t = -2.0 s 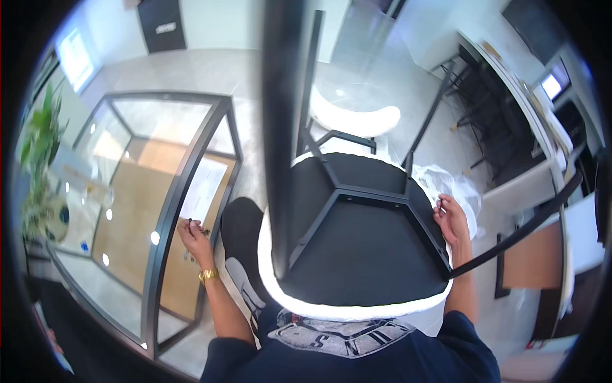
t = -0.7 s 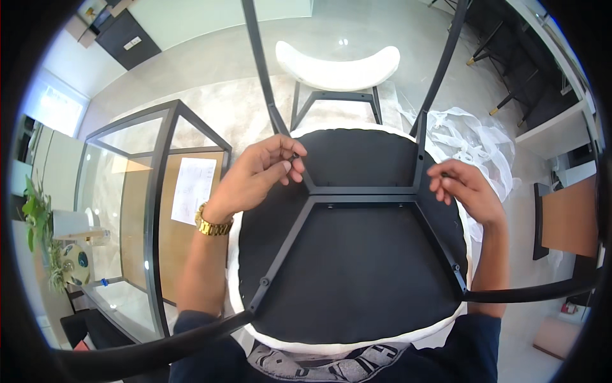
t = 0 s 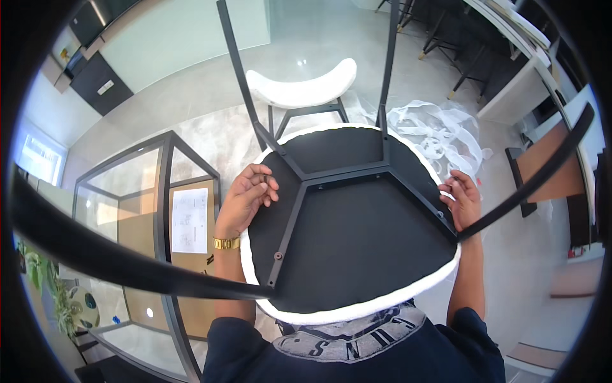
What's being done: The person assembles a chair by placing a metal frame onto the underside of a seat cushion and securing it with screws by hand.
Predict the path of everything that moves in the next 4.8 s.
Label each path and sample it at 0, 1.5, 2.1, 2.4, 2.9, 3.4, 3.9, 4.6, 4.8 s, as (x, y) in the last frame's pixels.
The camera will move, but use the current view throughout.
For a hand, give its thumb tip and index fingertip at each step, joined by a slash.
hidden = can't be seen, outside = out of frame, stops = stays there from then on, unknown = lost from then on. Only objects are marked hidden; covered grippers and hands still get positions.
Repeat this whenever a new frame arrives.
small black screw: (445, 192) hidden (435, 181) (428, 166) (407, 137) (382, 135) hidden hidden hidden
left hand: (268, 183)/(272, 171) (216, 265)/(219, 271) (218, 203)/(219, 192) (256, 181)/(261, 176) (257, 198)/(258, 193) (260, 207)/(261, 200) (258, 206)/(258, 202) (247, 328)/(255, 320) (317, 350)/(320, 318)
right hand: (455, 181)/(452, 171) (460, 169)/(457, 156) (443, 175)/(437, 166) (433, 165)/(426, 157) (409, 140)/(406, 133) (385, 137)/(383, 132) (386, 136)/(386, 131) (561, 240)/(559, 231) (444, 339)/(435, 342)

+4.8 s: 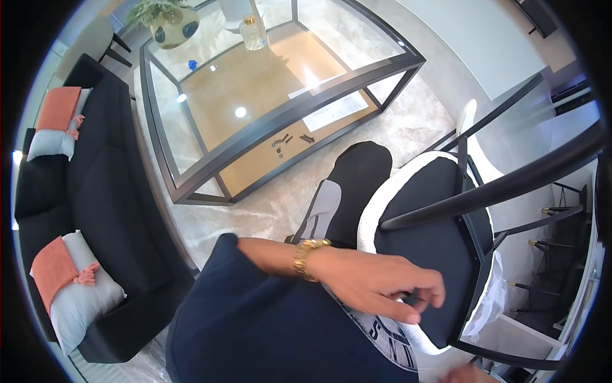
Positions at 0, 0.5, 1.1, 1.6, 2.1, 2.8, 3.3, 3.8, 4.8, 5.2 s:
left hand: (414, 322)/(429, 303) (360, 217)/(373, 228) (276, 150)/(278, 147) (285, 143)/(283, 143) (303, 139)/(302, 137) (316, 135)/(316, 135) (304, 140)/(303, 140) (314, 135)/(314, 133) (373, 204)/(377, 197) (305, 138)/(304, 133)
right hand: outside (398, 285)/(416, 267) (414, 277)/(420, 264) (415, 274)/(421, 267) (417, 276)/(421, 265) (410, 275)/(415, 272) (412, 274)/(418, 269) (412, 276)/(418, 271) (402, 280)/(404, 275) (409, 267)/(406, 258)

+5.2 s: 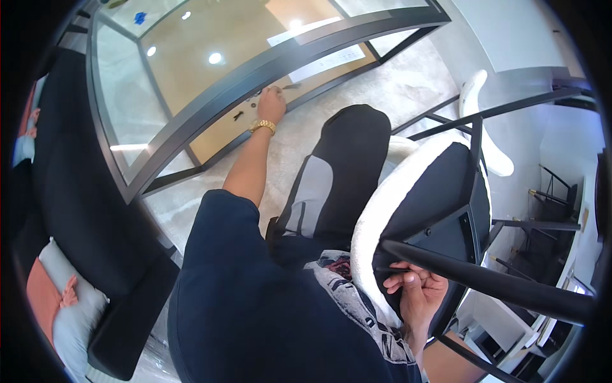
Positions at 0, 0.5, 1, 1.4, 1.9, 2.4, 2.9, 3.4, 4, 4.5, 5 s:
long black screw: hidden hidden hidden hidden hidden hidden hidden hidden (264, 97) (418, 162) (477, 252)
small black screw: (394, 271) (398, 271) (382, 264) (367, 256) (344, 244) hidden hidden hidden hidden hidden hidden
left hand: (282, 97)/(280, 91) (288, 85)/(287, 83) (288, 99)/(289, 96) (325, 219)/(339, 202) (329, 243)/(344, 209) (293, 95)/(293, 83) (263, 111)/(257, 99) (262, 109)/(258, 97) (263, 109)/(264, 99) (403, 173)/(429, 167) (470, 262)/(477, 268)
right hand: (409, 273)/(406, 262) (404, 271)/(410, 265) (401, 281)/(409, 271) (350, 274)/(353, 266) (340, 262)/(356, 236) (339, 271)/(342, 251) (336, 274)/(339, 256) (336, 275)/(339, 256) (334, 282)/(335, 262) (446, 253)/(444, 231) (477, 258)/(476, 249)

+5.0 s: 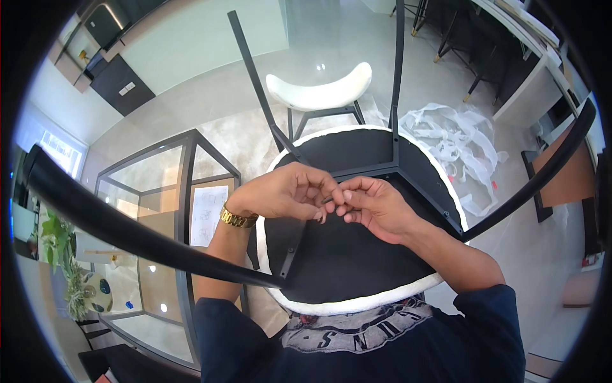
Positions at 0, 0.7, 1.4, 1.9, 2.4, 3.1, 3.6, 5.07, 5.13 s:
long black screw: (328, 199) (349, 179) (400, 125) (408, 117) (410, 133) (398, 132) hidden hidden hidden
left hand: (320, 218)/(342, 203) (336, 172)/(331, 151) (310, 177)/(313, 158) (302, 187)/(306, 174) (301, 192)/(306, 181) (298, 193)/(302, 181) (294, 188)/(300, 179) unknown
right hand: (347, 192)/(338, 191) (363, 178)/(360, 178) (408, 125)/(406, 124) (412, 121)/(408, 121) (416, 128)/(414, 127) (402, 131)/(402, 133) (394, 131)/(406, 130) stops

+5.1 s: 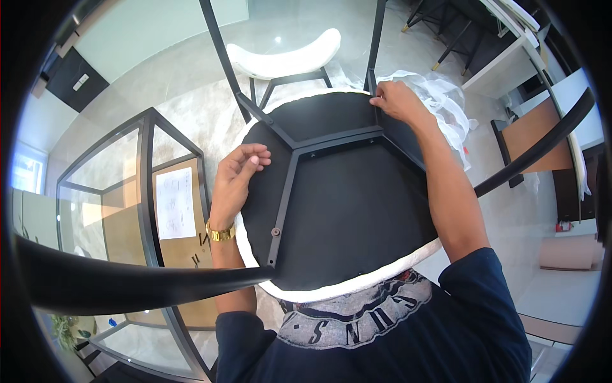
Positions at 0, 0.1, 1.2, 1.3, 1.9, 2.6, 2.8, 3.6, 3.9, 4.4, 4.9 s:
right hand: (372, 96)/(384, 99) (372, 97)/(384, 99) (367, 93)/(378, 96) (370, 92)/(382, 96) (375, 86)/(384, 84) (378, 87)/(389, 86) (384, 86)/(384, 75) (397, 69)/(402, 66) (395, 68)/(397, 64) (388, 81)/(400, 82) (375, 91)/(392, 92)

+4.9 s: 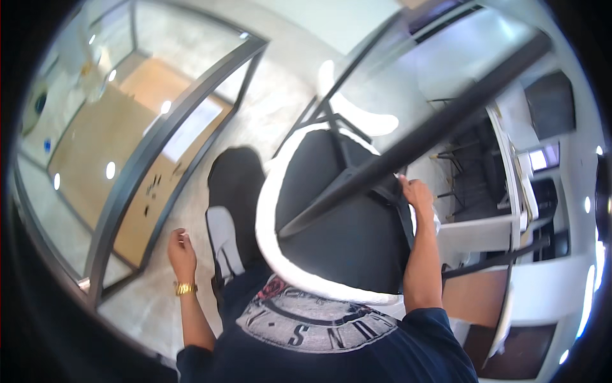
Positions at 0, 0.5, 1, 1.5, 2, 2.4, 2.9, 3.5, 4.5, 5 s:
white cushioned chair with black metal legs: (339, 211) (354, 226) (332, 210) (313, 184) (320, 193) (317, 183) (347, 193) (355, 218) stops
left hand: (188, 237)/(184, 232) (298, 197)/(281, 161) (283, 114)/(279, 100) (267, 66)/(261, 71) (288, 65)/(273, 74) (270, 67)/(255, 75) (284, 87)/(277, 95) (291, 179)/(283, 180) (276, 118)/(305, 121) (388, 180)/(388, 173)
right hand: (402, 177)/(409, 187) (488, 276)/(485, 268) (418, 249)/(420, 240) (306, 279)/(319, 274) (356, 183)/(358, 179) (345, 172)/(345, 170) (405, 195)/(404, 189) (412, 185)/(410, 181) (408, 187)/(403, 184) (404, 186)/(402, 185)

